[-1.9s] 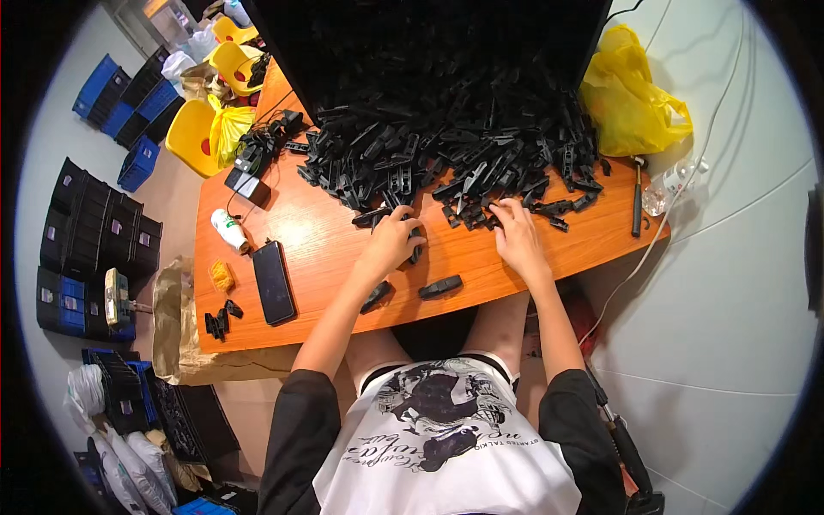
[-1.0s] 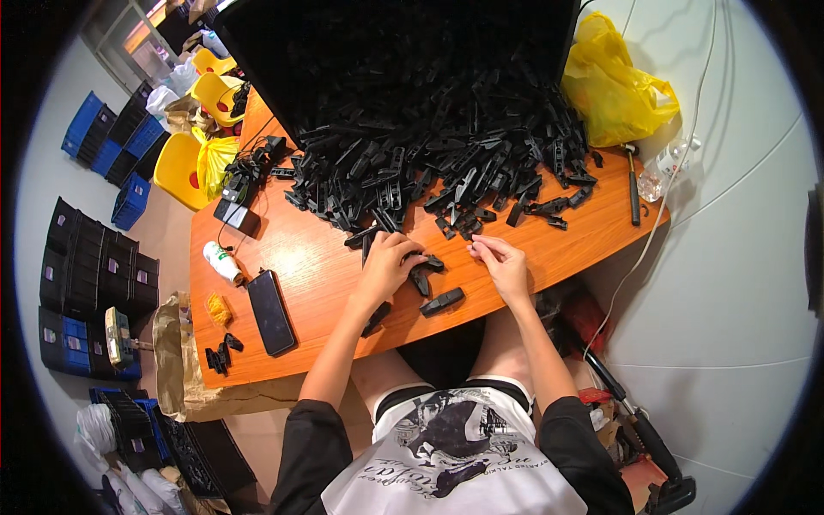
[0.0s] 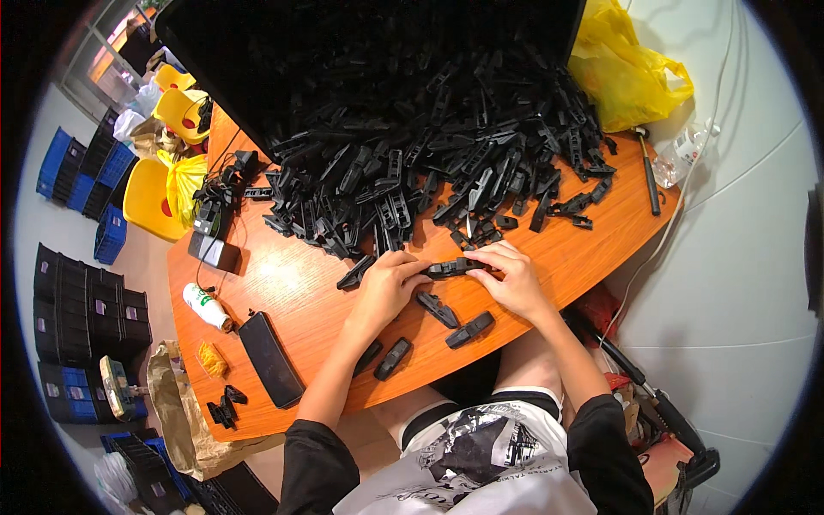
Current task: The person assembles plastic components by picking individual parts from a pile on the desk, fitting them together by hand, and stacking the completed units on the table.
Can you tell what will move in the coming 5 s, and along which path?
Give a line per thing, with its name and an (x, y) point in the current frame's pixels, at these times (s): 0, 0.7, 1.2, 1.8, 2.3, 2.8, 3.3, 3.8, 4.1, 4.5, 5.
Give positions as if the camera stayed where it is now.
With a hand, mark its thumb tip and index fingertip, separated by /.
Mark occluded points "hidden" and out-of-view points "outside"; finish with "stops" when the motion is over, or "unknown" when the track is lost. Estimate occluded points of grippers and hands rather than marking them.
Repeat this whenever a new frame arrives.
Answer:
black plastic clip: (449, 268) (449, 274) (484, 316) (479, 323) stops
black plastic clip: (438, 309) (438, 309) (442, 295) (448, 285) (463, 285) (459, 276) (451, 280) (458, 281) (466, 290) (455, 289) (475, 309)
black plastic clip: hidden hidden hidden (368, 290) (368, 290) (368, 290) (368, 290) (368, 290) (368, 290) (368, 290) (411, 294)
small black plastic insert: hidden (443, 250) (443, 250) (467, 248) (497, 265) (489, 260) (479, 269) hidden hidden hidden hidden
left hand: (424, 280)/(424, 264) (429, 280)/(430, 266) (428, 304)/(431, 285) (444, 302)/(437, 276) (437, 297)/(443, 284) (430, 293)/(446, 276) (455, 300)/(443, 275) (441, 289)/(443, 273) (448, 298)/(451, 282) (448, 298)/(450, 281) (424, 315)/(414, 279)
right hand: (472, 273)/(469, 253) (463, 283)/(461, 264) (506, 323)/(497, 305) (464, 260)/(458, 237) (496, 273)/(493, 255) (488, 269)/(486, 252) (477, 281)/(471, 260) (479, 288)/(473, 271) (484, 297)/(482, 281) (466, 294)/(464, 279) (485, 335)/(480, 289)

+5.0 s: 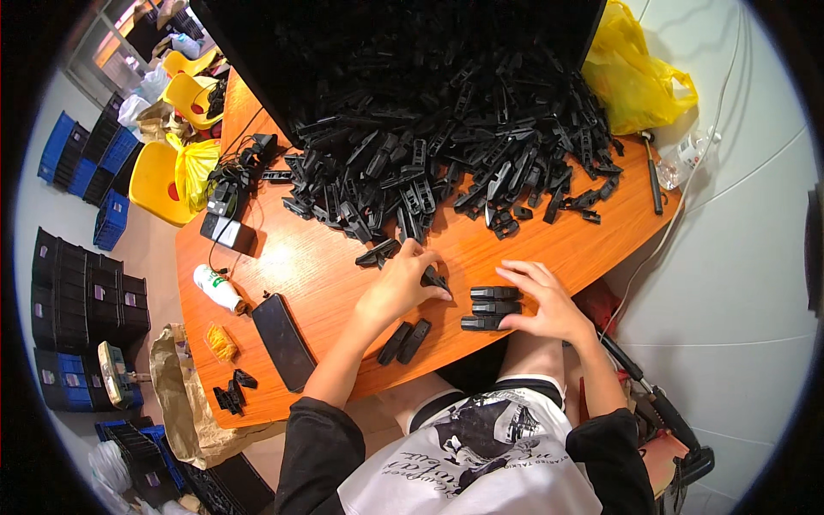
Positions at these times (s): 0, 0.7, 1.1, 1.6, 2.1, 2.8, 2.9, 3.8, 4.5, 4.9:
black plastic clip: (494, 294) (497, 326) stops
black plastic clip: (434, 277) (460, 265) (463, 271) (464, 270) (467, 270) (487, 300) (486, 316) stops
black plastic clip: hidden hidden hidden hidden hidden hidden hidden hidden (443, 254) (423, 259)
small black plastic insert: hidden hidden (507, 241) (487, 266) hidden hidden hidden hidden hidden hidden
small black plastic insert: hidden hidden hidden hidden hidden hidden hidden (508, 220) (497, 241) (498, 241)
left hand: (444, 299)/(435, 264) (449, 271)/(449, 251) (448, 275)/(450, 259) (452, 278)/(451, 261) (450, 279)/(451, 260) (412, 249)/(392, 233) (411, 248)/(390, 227) (433, 256)/(440, 239) (446, 248)/(433, 240) (411, 255)/(400, 251)
right hand: (502, 319)/(500, 274) (513, 252)/(512, 238) (510, 254)/(514, 244) (488, 274)/(482, 255) (490, 280)/(486, 261) (506, 295)/(498, 281) (507, 312)/(497, 301) (513, 231)/(511, 214) (504, 243)/(504, 232) (502, 243)/(505, 232)

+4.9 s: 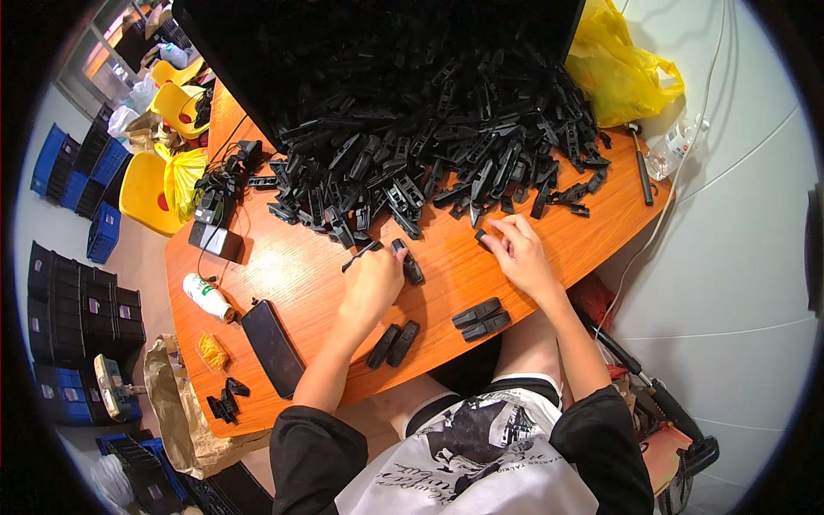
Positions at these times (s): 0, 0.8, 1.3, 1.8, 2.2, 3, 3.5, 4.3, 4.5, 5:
black plastic clip: (408, 261) (440, 259) (440, 261) (465, 279) (464, 305) stops
black plastic clip: hidden hidden hidden (381, 281) (426, 259) (448, 269) (451, 271) (460, 291) stops
black plastic clip: hidden hidden hidden hidden hidden (366, 256) (366, 256) (398, 263) (422, 263) (424, 266)
small black plastic insert: hidden hidden hidden hidden hidden hidden hidden (447, 205) (456, 220) (469, 231)
left hand: (396, 257)/(385, 254) (422, 266)/(425, 249) (425, 268)/(428, 253) (363, 284)/(378, 258) (422, 271)/(410, 249) (431, 279)/(426, 264) (435, 279)/(425, 267) (394, 274)/(387, 257) (421, 272)/(420, 255) (416, 273)/(426, 250)
right hand: (488, 241)/(490, 230) (461, 266)/(460, 248) (456, 269)/(454, 251) (479, 283)/(472, 265) (471, 218)/(485, 205) (475, 273)/(470, 255) (475, 277)/(468, 260) (453, 224)/(448, 205) (456, 228)/(451, 209) (471, 233)/(465, 221)

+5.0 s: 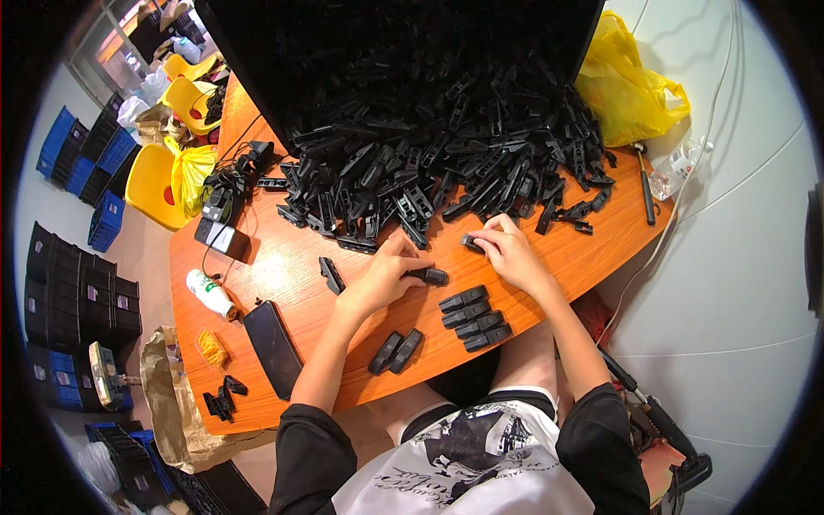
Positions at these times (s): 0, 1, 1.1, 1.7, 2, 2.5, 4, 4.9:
black plastic clip: (429, 276) (430, 270) (430, 270) (453, 296) stops
black plastic clip: (332, 276) (332, 276) (332, 276) (346, 278) (422, 256) (436, 259) (450, 283) (450, 283)
small black plastic insert: hidden hidden hidden (515, 217) (502, 233) (483, 246) hidden hidden
small black plastic insert: hidden hidden hidden hidden hidden hidden (487, 218) (465, 233)
left hand: (420, 282)/(432, 260) (425, 280)/(425, 266) (426, 281)/(427, 267) (355, 278)/(334, 264) (425, 267)/(408, 247) (425, 270)/(422, 254) (409, 251)/(420, 235) (419, 260)/(411, 235)
right hand: (476, 246)/(471, 234) (454, 279)/(448, 265) (452, 280)/(447, 266) (508, 222)/(516, 207) (494, 240)/(503, 223) (478, 257)/(478, 236) (491, 232)/(488, 222) (471, 242)/(467, 236)

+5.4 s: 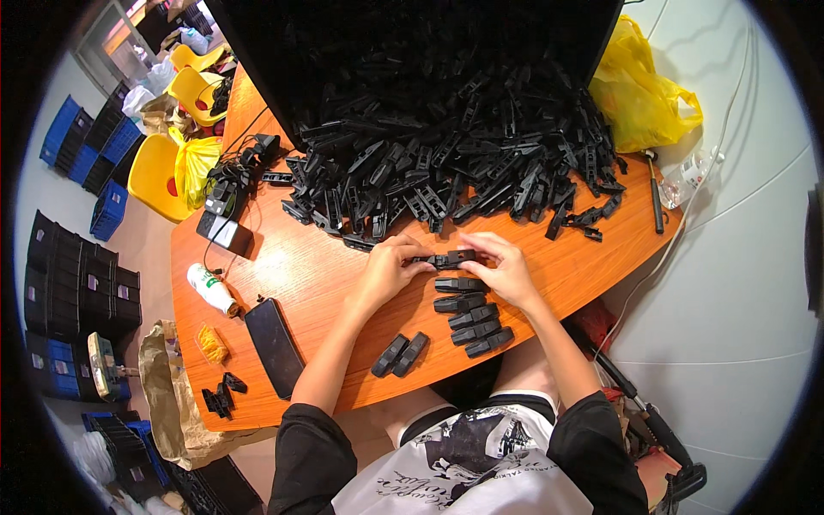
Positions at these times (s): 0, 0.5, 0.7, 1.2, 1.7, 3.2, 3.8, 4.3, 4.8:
black plastic clip: (448, 259) (446, 256) (446, 254) (450, 262) (458, 316) stops
black plastic clip: hidden hidden hidden hidden (478, 234) (458, 264) (474, 289) (490, 321) (490, 321)
left hand: (429, 269)/(430, 253) (428, 269)/(428, 254) (428, 270)/(429, 254) (432, 278)/(431, 259) (443, 250)/(442, 223) (444, 276)/(446, 260) (449, 280)/(448, 267) (452, 275)/(453, 276) (447, 265)/(448, 250)
right hand: (465, 261)/(461, 250) (465, 272)/(463, 254) (466, 273)/(465, 254) (457, 244)/(454, 230) (470, 245)/(462, 236) (487, 277)/(482, 259) (474, 277)/(463, 260) (487, 225)/(479, 210) (513, 258)/(512, 243)

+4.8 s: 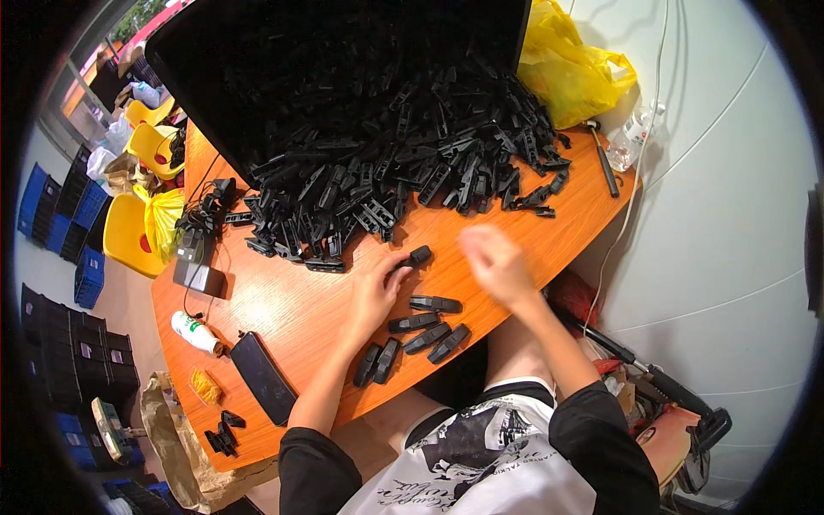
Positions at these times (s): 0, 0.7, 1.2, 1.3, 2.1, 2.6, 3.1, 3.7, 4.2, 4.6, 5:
black plastic clip: (412, 259) (429, 272) (430, 274) (430, 274) (438, 312) stops
black plastic clip: hidden hidden hidden hidden hidden (431, 277) (424, 276) (424, 276) (427, 279) (424, 282) (435, 300)
small black plastic insert: hidden (467, 242) (452, 267) hidden hidden hidden hidden hidden hidden hidden hidden
small black plastic insert: hidden hidden hidden hidden hidden hidden (490, 223) (450, 241) stops
left hand: (407, 271)/(406, 257) (417, 283)/(415, 269) (415, 284)/(416, 268) (415, 285)/(416, 269) (428, 316)/(429, 302) (417, 289)/(420, 268) (416, 286)/(413, 270) (415, 287)/(412, 271) (415, 288)/(412, 274) (419, 291)/(416, 275) (425, 308)/(425, 295)
right hand: (468, 252)/(464, 237) (465, 252)/(465, 235) (458, 273)/(450, 259) (457, 276)/(447, 262) (456, 203)/(465, 186) (487, 228)/(484, 217) (500, 225)/(500, 218) (450, 274)/(444, 259) (449, 283)/(444, 267) (434, 290)/(433, 275) (534, 240)/(532, 217)

